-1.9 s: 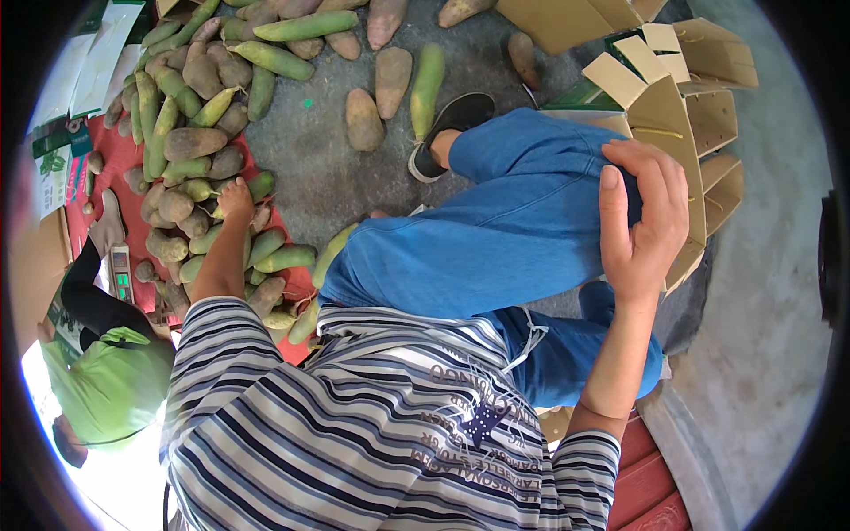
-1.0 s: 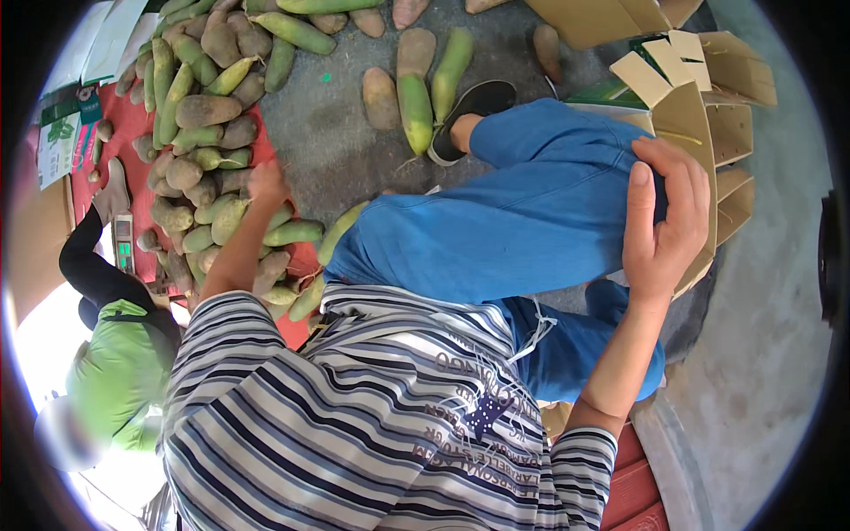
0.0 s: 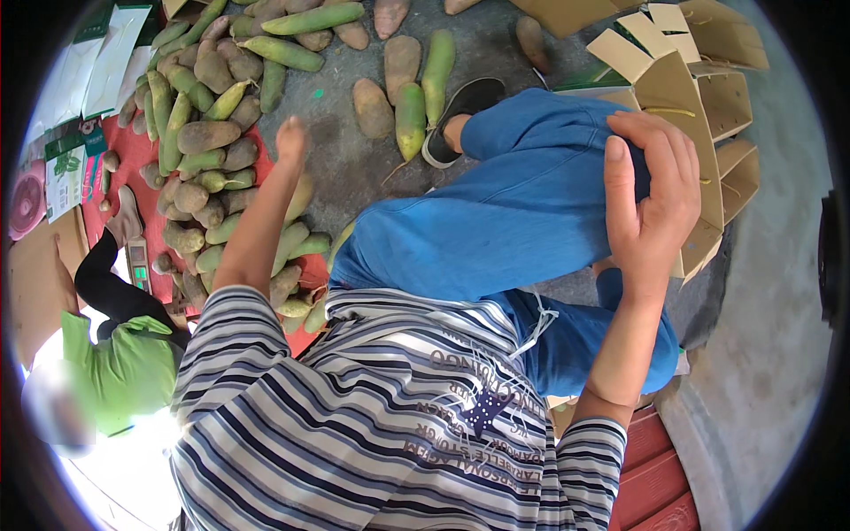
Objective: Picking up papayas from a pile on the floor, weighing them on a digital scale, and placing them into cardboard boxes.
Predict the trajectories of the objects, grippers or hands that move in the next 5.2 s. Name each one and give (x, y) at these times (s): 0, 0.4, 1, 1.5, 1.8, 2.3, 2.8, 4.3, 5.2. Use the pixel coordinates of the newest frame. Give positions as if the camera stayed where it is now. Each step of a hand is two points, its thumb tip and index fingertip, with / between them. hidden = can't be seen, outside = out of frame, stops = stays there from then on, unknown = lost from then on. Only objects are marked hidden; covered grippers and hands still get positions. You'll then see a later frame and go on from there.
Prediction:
yellow-green papaya with long stem: (300, 195) (320, 138) (368, 38) stops
long pale green papaya: (288, 244) (288, 244) (288, 244) (258, 246) (335, 158) (405, 74) (415, 73) stops
short green papaya: (309, 246) (309, 246) (309, 246) (309, 246) (309, 246) (311, 245) (312, 245) (344, 72) (645, 113)
left hand: (293, 118)/(301, 128) (371, 2)/(380, 6) (285, 231)/(278, 212) (303, 242)/(292, 220) (354, 145)/(345, 121) (429, 103)/(434, 70) (311, 258)/(305, 245) (350, 82)/(329, 62) (625, 116)/(641, 91)

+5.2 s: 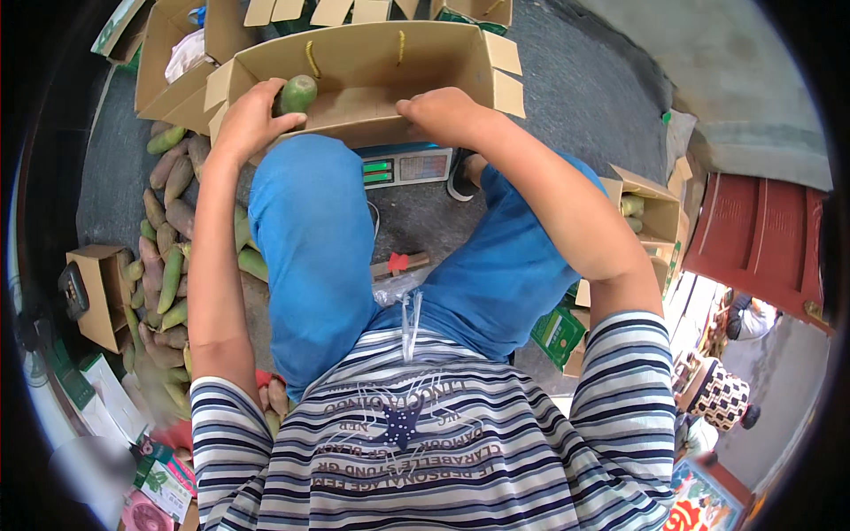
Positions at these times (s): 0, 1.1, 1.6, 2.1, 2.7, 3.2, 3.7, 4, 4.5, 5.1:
short green papaya: (295, 94) (371, 111) hidden hidden hidden hidden hidden hidden hidden hidden
oval brown papaya: (216, 429) (216, 429) (216, 429) (216, 429) (216, 429) (216, 429) (228, 429) (233, 430) (239, 321) (255, 313)
left hand: (295, 114)/(285, 84) (284, 289)/(279, 278) (291, 299)/(282, 292) (311, 327)/(306, 326) (308, 320)/(302, 321) (260, 370)/(252, 368) (245, 427)/(231, 414) (238, 416)/(238, 417) (222, 326)/(213, 325) (207, 396)/(188, 400)
right hand: (412, 127)/(410, 116) (428, 130)/(424, 114) (417, 132)/(416, 105) (434, 128)/(433, 106) (437, 125)/(436, 104) (460, 127)/(456, 107) (457, 124)/(449, 106) (459, 127)/(458, 111) (458, 129)/(450, 109) (469, 124)/(466, 111)

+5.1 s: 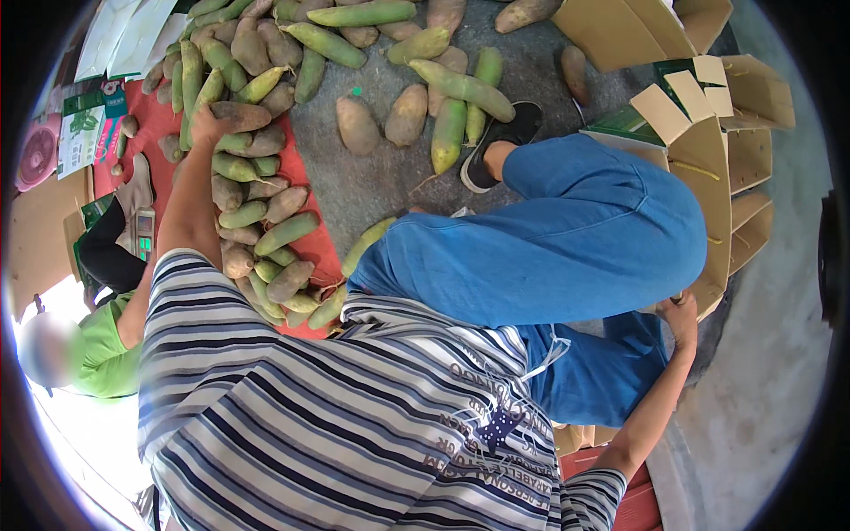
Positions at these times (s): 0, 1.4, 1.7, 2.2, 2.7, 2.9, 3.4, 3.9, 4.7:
yellow-green papaya with long stem: (418, 45) (418, 45) (418, 45) (418, 45) (418, 45) (418, 45) (418, 45) (426, 24) (565, 16)
oval brown papaya: (357, 123) (348, 123) (349, 128) (386, 150) (696, 157) (673, 224) stops
oblong brown papaya: (236, 117) (408, 76) stops
left hand: (229, 120)/(206, 101) (348, 140)/(320, 125) (362, 140)/(332, 144) (392, 149)/(386, 156) (702, 206)/(727, 145) (702, 191)/(711, 148) (481, 145)/(479, 128) (443, 28)/(431, 10) outside
right hand: (658, 294)/(664, 283) (657, 290)/(666, 275) (658, 286)/(666, 274) (657, 287)/(669, 273) (653, 280)/(662, 271) (652, 277)/(661, 268) (653, 276)/(659, 267) (656, 282)/(669, 276) (650, 276)/(664, 273)

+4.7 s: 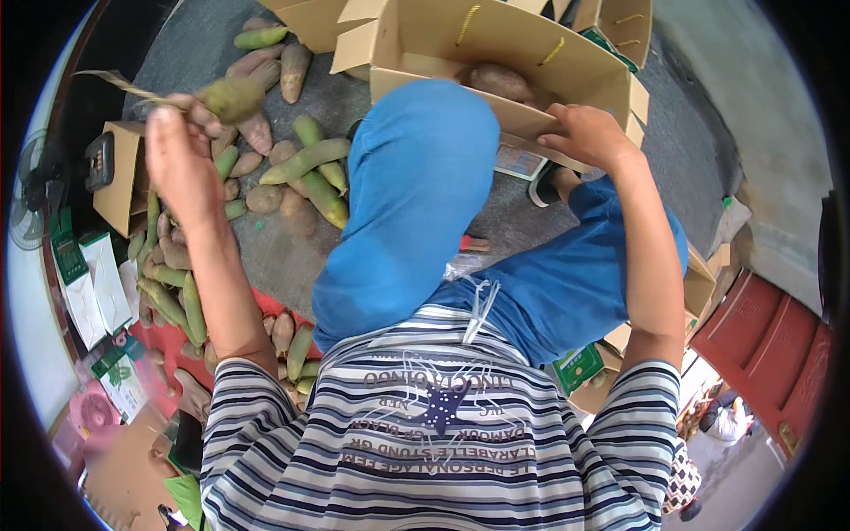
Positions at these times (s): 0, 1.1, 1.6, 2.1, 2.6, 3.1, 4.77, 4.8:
green papaya with yellow tip: (324, 198) (324, 198) (324, 198) (324, 198) (324, 198) (329, 198) (440, 55) (440, 55)
yellow-green papaya with long stem: (228, 101) hidden hidden hidden hidden hidden (503, 96) (503, 96)
long pale green papaya: (307, 159) (308, 158) (302, 153) (454, 35) hidden hidden hidden hidden
left hand: (162, 111)/(186, 98) (292, 177)/(280, 162) (299, 176)/(295, 180) (381, 59)/(365, 15) (322, 181)/(311, 171) (327, 195)/(303, 188) (312, 121)/(304, 111) (311, 136)/(303, 128)

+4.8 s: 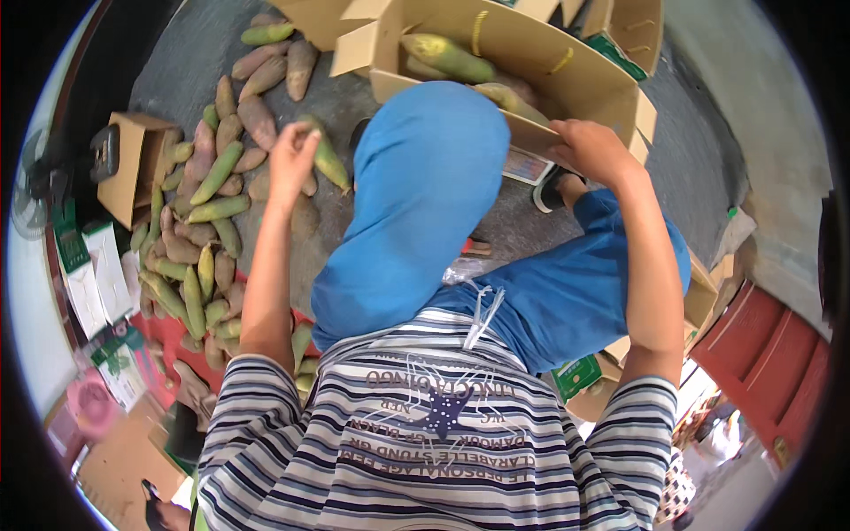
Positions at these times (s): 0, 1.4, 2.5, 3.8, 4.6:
oblong brown papaya: hidden (242, 192) hidden (568, 121) hidden
left hand: (317, 134)/(310, 125) (255, 189)/(225, 188) unknown
right hand: (559, 150)/(555, 133) (552, 148)/(551, 133) (550, 118)/(568, 118) (580, 118)/(595, 115) (535, 144)/(546, 113)

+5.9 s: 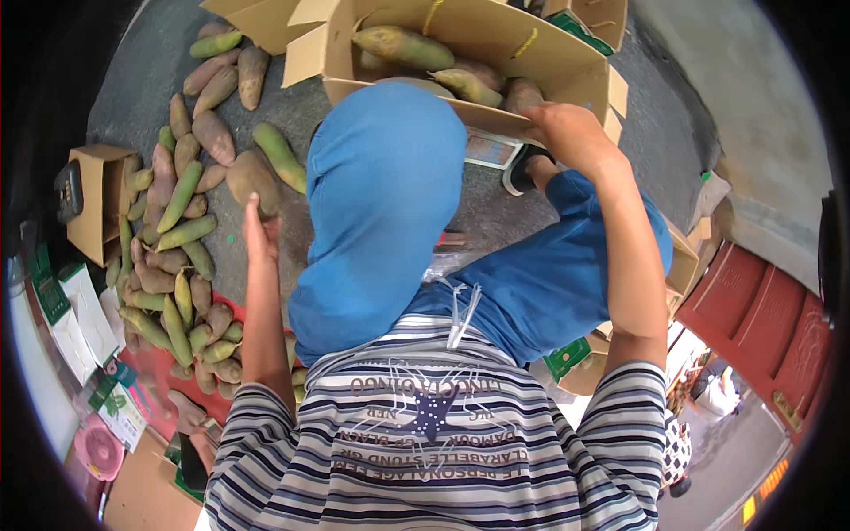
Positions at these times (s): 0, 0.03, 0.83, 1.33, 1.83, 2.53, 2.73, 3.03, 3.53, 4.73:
large tan-brown papaya: (254, 183) (250, 180) (464, 60) stops
long bright green papaya: (280, 157) (280, 157) (280, 157) (280, 157) (289, 149) (214, 77) (268, 16) (331, 10) (215, 127) hidden
left hand: (251, 195)/(259, 191) (247, 190)/(252, 181) (292, 124)/(279, 109) (299, 194)/(296, 198) (316, 168)/(316, 178) (213, 152)/(220, 143) (210, 82)/(246, 53) (267, 38)/(323, 24) (198, 157)/(212, 154) (589, 53)/outside
right hand: (540, 127)/(527, 118) (538, 125)/(526, 117) (525, 126)/(517, 118) (536, 133)/(527, 119) (554, 136)/(541, 119) (526, 126)/(518, 116) (521, 126)/(513, 115) (516, 126)/(509, 113) (513, 123)/(508, 115) (505, 121)/(529, 123)

